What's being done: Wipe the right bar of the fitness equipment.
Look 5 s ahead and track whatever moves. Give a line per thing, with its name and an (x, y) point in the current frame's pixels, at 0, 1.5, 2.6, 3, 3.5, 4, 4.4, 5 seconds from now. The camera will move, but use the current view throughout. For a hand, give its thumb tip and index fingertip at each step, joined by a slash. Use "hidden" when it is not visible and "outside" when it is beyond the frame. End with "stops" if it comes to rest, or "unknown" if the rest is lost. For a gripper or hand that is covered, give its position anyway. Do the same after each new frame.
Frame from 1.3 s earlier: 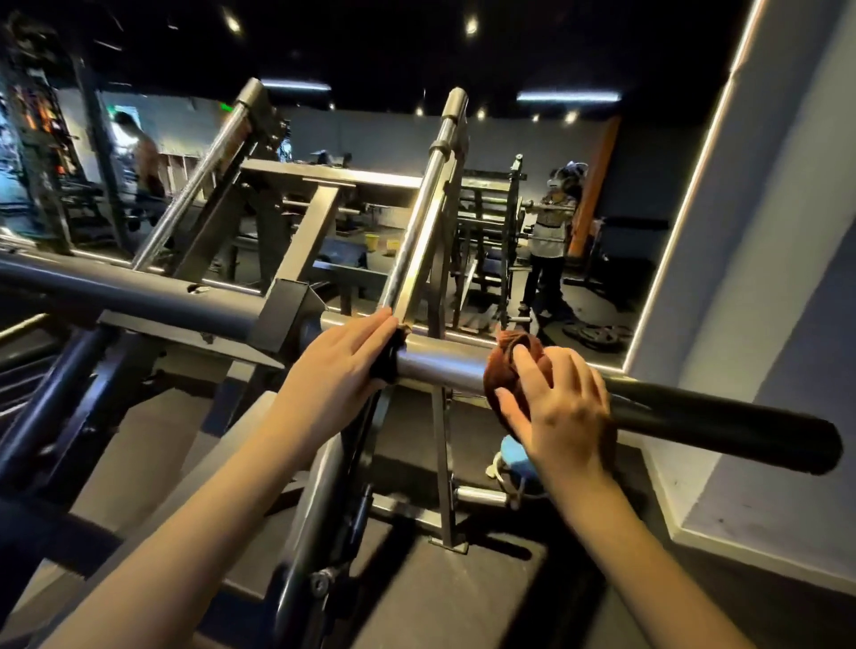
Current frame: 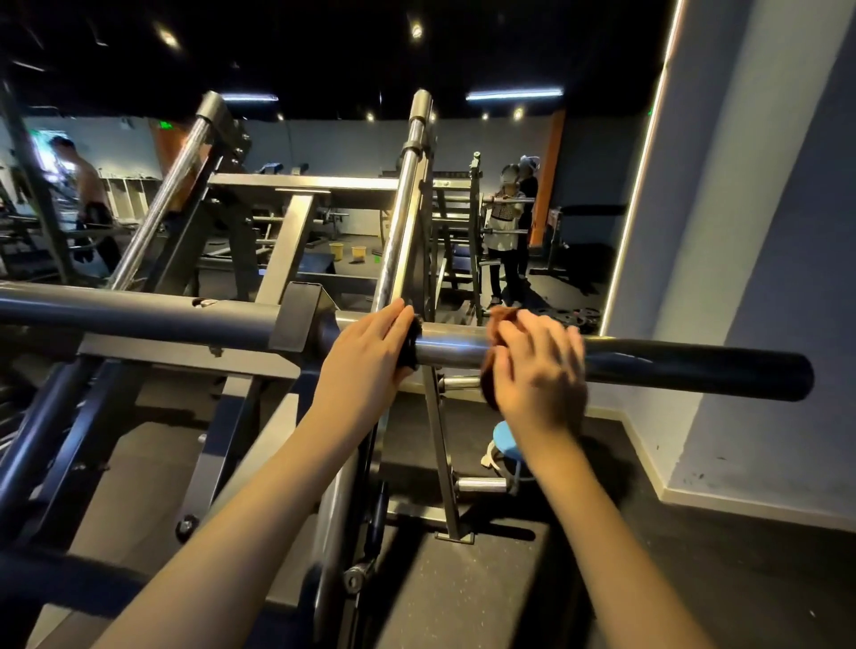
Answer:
reddish-brown cloth: (499, 335) (653, 344) (620, 329) (568, 358) (531, 358) (329, 484) (255, 464) (296, 420)
left hand: (401, 375)/(404, 312) (494, 368)/(493, 312) (531, 370)/(515, 326) (513, 372)/(516, 319) (501, 375)/(510, 323) (236, 525)/(219, 458) (228, 539)/(213, 483) (226, 536)/(224, 478)
right hand: (509, 350)/(512, 325) (660, 362)/(666, 340) (615, 355)/(614, 328) (578, 357)/(585, 331) (538, 383)/(545, 338) (338, 449)/(327, 437) (264, 450)/(251, 439) (297, 440)/(321, 412)

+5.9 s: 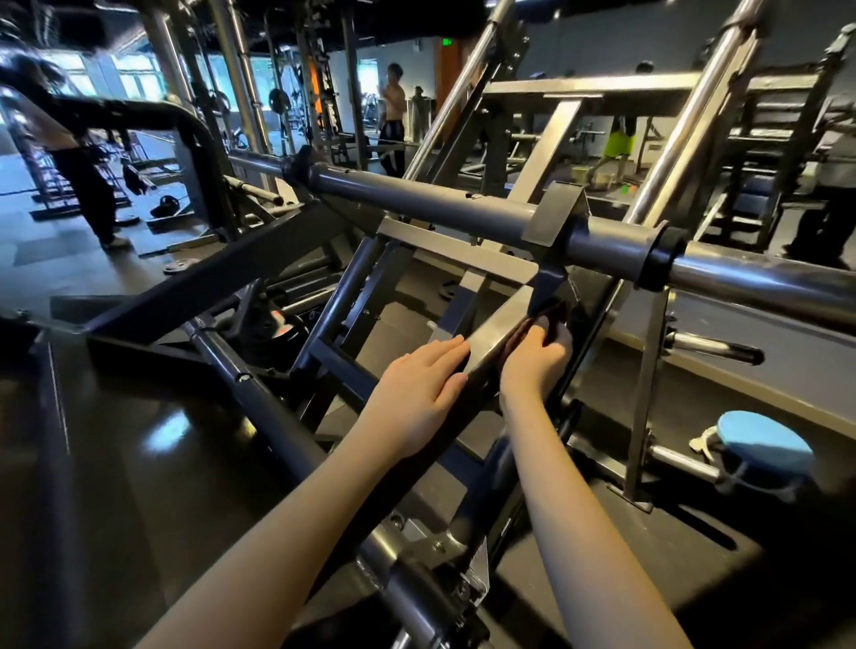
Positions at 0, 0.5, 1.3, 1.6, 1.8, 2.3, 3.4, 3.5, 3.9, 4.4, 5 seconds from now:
reddish-brown cloth: (524, 331) (525, 332) (532, 332) (500, 360) (526, 344) (508, 351) (519, 327) (521, 324) (514, 332) (486, 364) (410, 452)
left hand: (465, 369)/(468, 333) (466, 368)/(469, 332) (463, 367)/(469, 333) (461, 366)/(468, 334) (461, 365)/(469, 332) (458, 365)/(468, 334) (456, 363)/(466, 333) (457, 363)/(467, 334) (455, 364)/(465, 338) (373, 451)/(400, 407) (376, 445)/(403, 405)
right hand: (547, 323)/(559, 317) (539, 331)/(555, 313) (533, 340)/(541, 330) (479, 383)/(512, 356) (510, 359)/(536, 342) (490, 371)/(516, 356) (509, 326)/(547, 307) (503, 328)/(548, 308) (502, 339)/(540, 314) (472, 387)/(512, 360) (381, 483)/(425, 443)

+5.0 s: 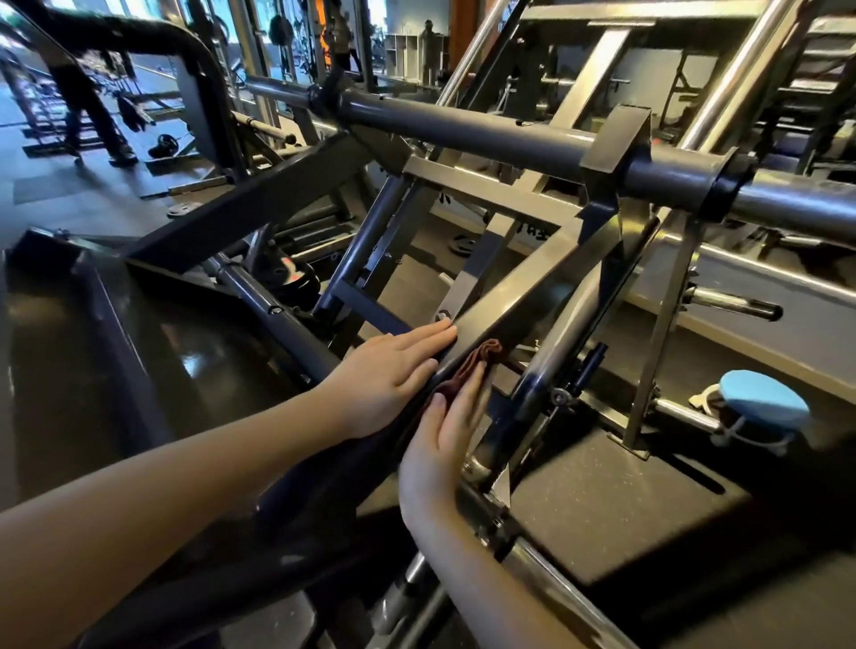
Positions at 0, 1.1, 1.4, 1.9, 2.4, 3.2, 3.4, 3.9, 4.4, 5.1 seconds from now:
reddish-brown cloth: (471, 364) (479, 376) (431, 407) (445, 395) (368, 390) (342, 433) (342, 448) (355, 447) (343, 364) (320, 443)
left hand: (437, 358)/(460, 324) (436, 353)/(457, 321) (436, 352)/(462, 321) (431, 367)/(456, 328) (256, 468)/(283, 415) (226, 466)/(251, 424) (230, 465)/(253, 421) (229, 463)/(252, 420) (229, 462)/(248, 415) (226, 460)/(243, 413)
right hand: (441, 392)/(488, 354) (463, 386)/(498, 361) (407, 428)/(448, 391) (430, 408)/(466, 374) (362, 410)/(368, 373) (326, 432)/(331, 411) (333, 442)/(328, 418) (340, 419)/(336, 391) (350, 358)/(344, 317) (317, 464)/(306, 430)

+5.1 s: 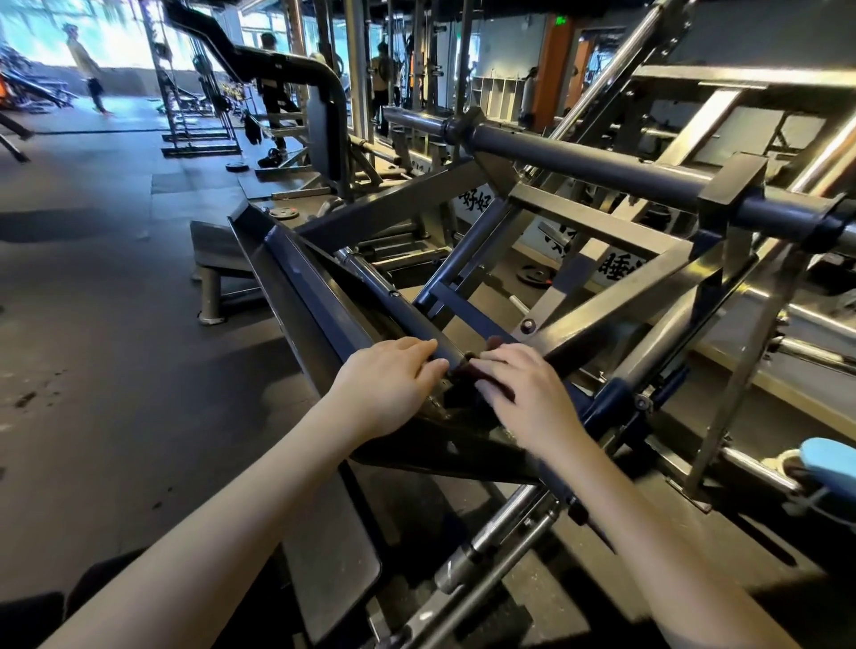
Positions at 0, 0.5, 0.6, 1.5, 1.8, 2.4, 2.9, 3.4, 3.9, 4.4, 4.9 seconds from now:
reddish-brown cloth: (481, 371) (490, 351) (522, 332) (523, 331) (476, 367) (544, 319) (580, 301) (568, 313) (565, 318) (592, 288) (628, 271)
left hand: (443, 355)/(439, 335) (444, 355)/(440, 334) (444, 355)/(442, 334) (449, 354)/(446, 332) (450, 356)/(449, 334) (451, 367)/(455, 338) (536, 379)/(541, 337) (535, 382)/(536, 333) (540, 379)/(538, 332) (552, 358)/(542, 343) (596, 335)/(602, 302)
right hand: (479, 384)/(470, 361) (500, 353)/(497, 329) (522, 334)/(530, 311) (535, 335)/(537, 316) (491, 370)/(485, 348) (555, 321)/(555, 305) (586, 315)/(586, 295) (574, 327)/(573, 304) (576, 325)/(570, 305) (607, 290)/(603, 276) (639, 273)/(636, 263)

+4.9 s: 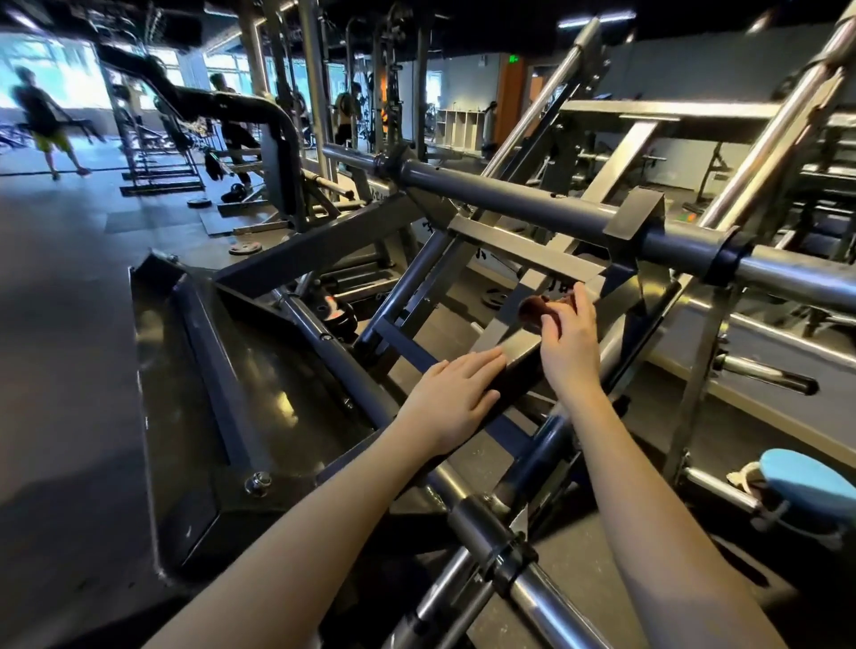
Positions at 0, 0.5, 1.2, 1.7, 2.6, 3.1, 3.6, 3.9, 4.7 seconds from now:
reddish-brown cloth: (538, 312) (571, 323) (536, 368) (545, 361) (609, 387) (578, 371) (596, 351) (604, 344) (575, 375)
left hand: (499, 388)/(506, 349) (492, 380)/(506, 347) (489, 378)/(505, 349) (492, 378)/(506, 347) (577, 412)/(571, 386) (579, 430)/(569, 403) stops
right hand: (547, 314)/(546, 302) (559, 340)/(570, 332) (521, 385)/(535, 366) (534, 375)/(535, 366) (617, 389)/(622, 376) (594, 384)/(585, 368) (602, 368)/(604, 357) (612, 349)/(615, 340) (583, 388)/(575, 373)

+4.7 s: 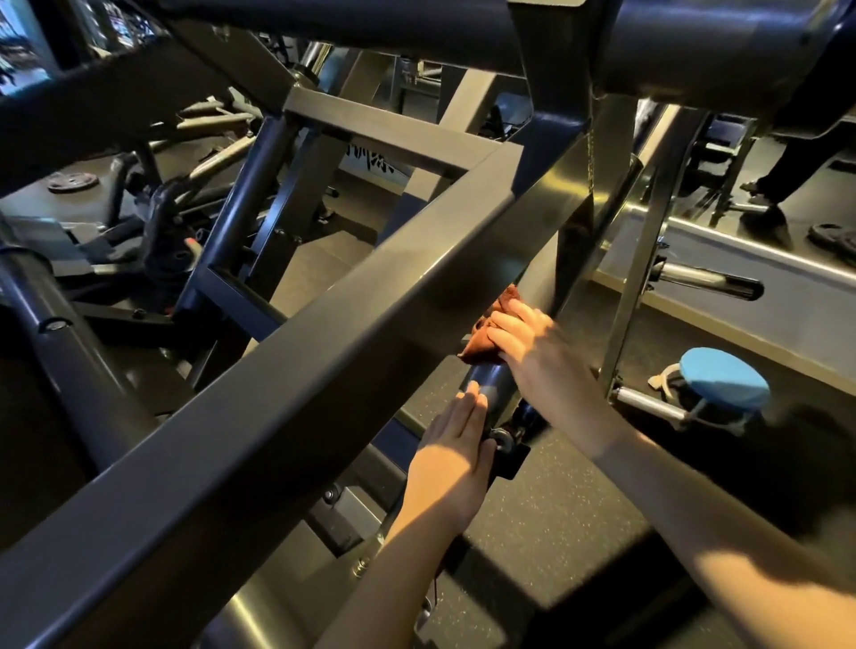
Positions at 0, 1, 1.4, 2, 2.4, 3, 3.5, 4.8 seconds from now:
reddish-brown cloth: (486, 336) (515, 286) (510, 288) (476, 350) (472, 356) (480, 324) (466, 365) (459, 381)
left hand: (491, 428)/(478, 385) (490, 427)/(480, 384) (489, 428)/(479, 382) (492, 432)/(480, 384) (488, 442)/(469, 391) (479, 452)/(460, 402) stops
right hand: (500, 356)/(487, 332) (535, 297)/(541, 280) (517, 317)/(516, 288) (498, 368)/(486, 341) (491, 378)/(478, 351) (496, 344)/(486, 316) (473, 394)/(478, 369) (474, 431)/(466, 398)

